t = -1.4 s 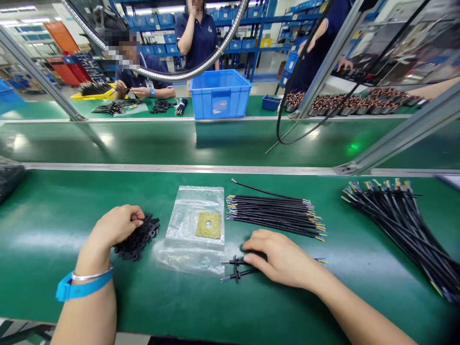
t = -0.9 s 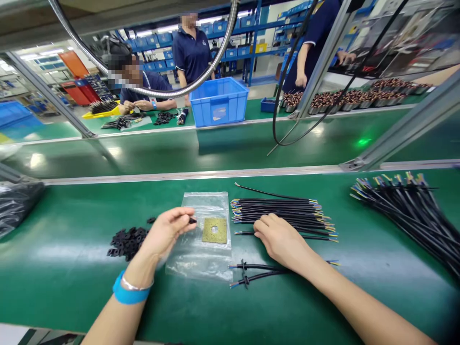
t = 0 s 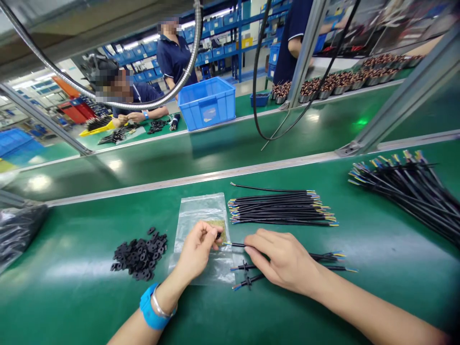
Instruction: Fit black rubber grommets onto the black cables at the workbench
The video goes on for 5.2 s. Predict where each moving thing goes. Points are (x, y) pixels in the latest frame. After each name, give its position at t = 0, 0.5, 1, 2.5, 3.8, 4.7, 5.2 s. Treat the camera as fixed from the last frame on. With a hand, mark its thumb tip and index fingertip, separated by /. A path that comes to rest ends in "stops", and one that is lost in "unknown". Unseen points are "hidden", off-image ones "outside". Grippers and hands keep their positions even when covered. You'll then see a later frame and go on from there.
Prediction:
black cable: (289, 255) (289, 253) (293, 260) (284, 264) (284, 259) stops
black rubber grommet: (218, 235) (222, 241) (227, 247) (234, 265) (243, 260) stops
left hand: (217, 228)/(216, 237) (222, 241)/(217, 244) (230, 252)/(222, 243) (240, 274)/(238, 263) (155, 232)/(156, 228) (213, 236)/(211, 235) (222, 243)/(223, 244)
right hand: (250, 246)/(247, 248) (249, 244)/(244, 246) (252, 254)/(249, 256) (251, 266)/(248, 271) (253, 269)/(252, 266) (261, 216)/(256, 219) (260, 237)/(250, 233)

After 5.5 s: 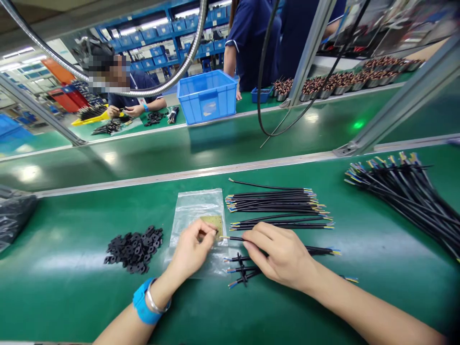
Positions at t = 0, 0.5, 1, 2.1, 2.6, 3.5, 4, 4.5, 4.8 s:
black cable: (282, 245) (283, 244) (280, 257) (278, 252) stops
black rubber grommet: (216, 232) (218, 235) (229, 253) (240, 253) (238, 249) stops
left hand: (216, 232)/(214, 238) (219, 237)/(211, 241) (236, 265)/(229, 251) (244, 266)/(241, 243) (162, 220)/(161, 213) (241, 266)/(240, 269) (205, 243)/(206, 236) (140, 236)/(142, 229) (140, 233)/(142, 234)
right hand: (249, 241)/(243, 239) (249, 239)/(243, 240) (244, 257)/(242, 259) (248, 253)/(249, 262) (255, 262)/(256, 263) (259, 267)/(253, 272) (260, 252)/(260, 258) (252, 250)/(250, 249) (256, 233)/(253, 234)

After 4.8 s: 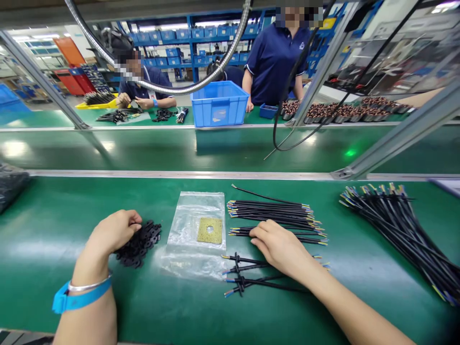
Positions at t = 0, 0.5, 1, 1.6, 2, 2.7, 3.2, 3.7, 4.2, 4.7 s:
black cable: (277, 238) (279, 238) (283, 235) (283, 243) (283, 246) (284, 251) (285, 252) (285, 255) (278, 259) (274, 264)
black rubber grommet: hidden (187, 226) (185, 229) (204, 226) (216, 235) (225, 237) (224, 237) (225, 240) (230, 251) (238, 264)
left hand: (138, 225)/(139, 226) (187, 223)/(186, 222) (187, 224)/(184, 222) (209, 229)/(208, 222) (215, 236)/(216, 241) (227, 235)/(218, 241) (226, 238)/(217, 243) (229, 245)/(219, 247) (237, 259)/(231, 247) (251, 278)/(244, 267)
right hand: (254, 240)/(252, 241) (256, 235)/(253, 240) (257, 232)/(255, 235) (257, 234)/(255, 237) (258, 238)/(253, 239) (256, 243)/(248, 244) (258, 245)/(250, 246) (259, 250)/(253, 254) (254, 259)/(248, 261) (250, 268)/(250, 282)

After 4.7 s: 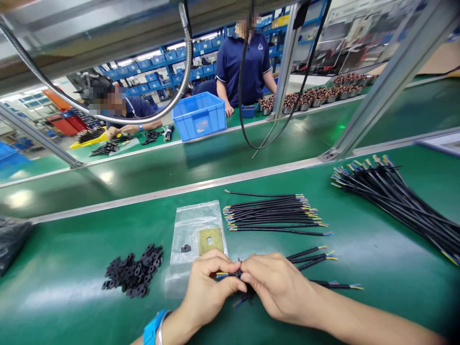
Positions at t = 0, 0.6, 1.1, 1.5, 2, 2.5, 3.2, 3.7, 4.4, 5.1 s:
black cable: (280, 229) (280, 229) (282, 236) (281, 236) (282, 251) (284, 256) (277, 263) (275, 263) (277, 256) (277, 255)
black rubber grommet: (185, 248) (185, 248) (185, 243) (208, 243) (221, 250) (221, 249) (234, 266) (238, 269) (242, 261) (241, 260)
left hand: (251, 286)/(243, 275) (175, 246)/(181, 239) (183, 245)/(188, 244) (206, 243)/(213, 239) (219, 250)/(221, 255) (222, 251)/(216, 254) (241, 278)/(236, 265) (244, 274)/(239, 266) (152, 244)/(153, 234) (208, 245)/(208, 239)
right hand: (248, 275)/(251, 290) (251, 272)/(257, 275) (254, 234)/(254, 239) (257, 227)/(252, 226) (250, 246)/(245, 247) (249, 249)/(244, 251) (248, 271)/(246, 277) (245, 266)/(250, 279) (251, 259)/(253, 267) (255, 230)/(255, 235)

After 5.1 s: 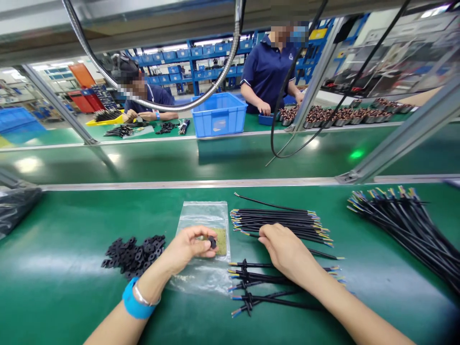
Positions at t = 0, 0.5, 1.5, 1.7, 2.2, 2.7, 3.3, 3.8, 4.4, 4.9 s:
black cable: (293, 245) (293, 260) (295, 273) (295, 277) (294, 280) (283, 283) (284, 270) (282, 267) hidden hidden
black rubber grommet: (212, 242) (223, 239) (231, 250) (237, 260) (241, 268) (243, 284) (245, 265) (245, 265) hidden hidden
black rubber grommet: hidden hidden hidden hidden hidden hidden hidden hidden (160, 231) (212, 238)
left hand: (216, 242)/(215, 237) (219, 243)/(224, 243) (232, 255)/(222, 256) (242, 271)/(233, 248) (243, 277)/(245, 267) (250, 296)/(247, 281) (242, 278)/(242, 250) unknown
right hand: (264, 237)/(263, 243) (260, 246)/(259, 250) (254, 260)/(248, 262) (255, 266)/(250, 266) (258, 277)/(253, 283) (253, 282)/(252, 295) (258, 267)/(256, 276) (257, 265)/(260, 273) (258, 240)/(256, 238) (260, 239)/(257, 242)

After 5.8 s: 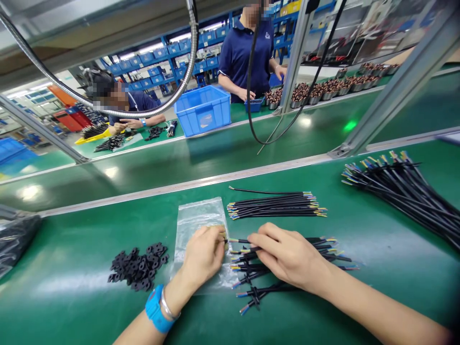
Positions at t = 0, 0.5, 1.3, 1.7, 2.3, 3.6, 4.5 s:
black cable: (289, 248) (285, 254) (287, 258) (287, 266) (282, 275) hidden hidden
black cable: (285, 245) (281, 249) (286, 253) (280, 267) (275, 273) (284, 235) (301, 238)
black rubber grommet: (220, 239) (220, 246) (224, 251) (231, 259) (240, 277) hidden hidden
left hand: (219, 243)/(224, 232) (221, 243)/(213, 238) (227, 258)/(221, 245) (238, 271)/(230, 253) (249, 286)/(246, 276) (157, 240)/(162, 237) (171, 231)/(174, 220)
right hand: (261, 245)/(251, 244) (258, 250)/(246, 247) (262, 253)/(249, 250) (254, 267)/(248, 263) (257, 277)/(255, 290) (257, 242)/(254, 245) (262, 244)/(258, 239)

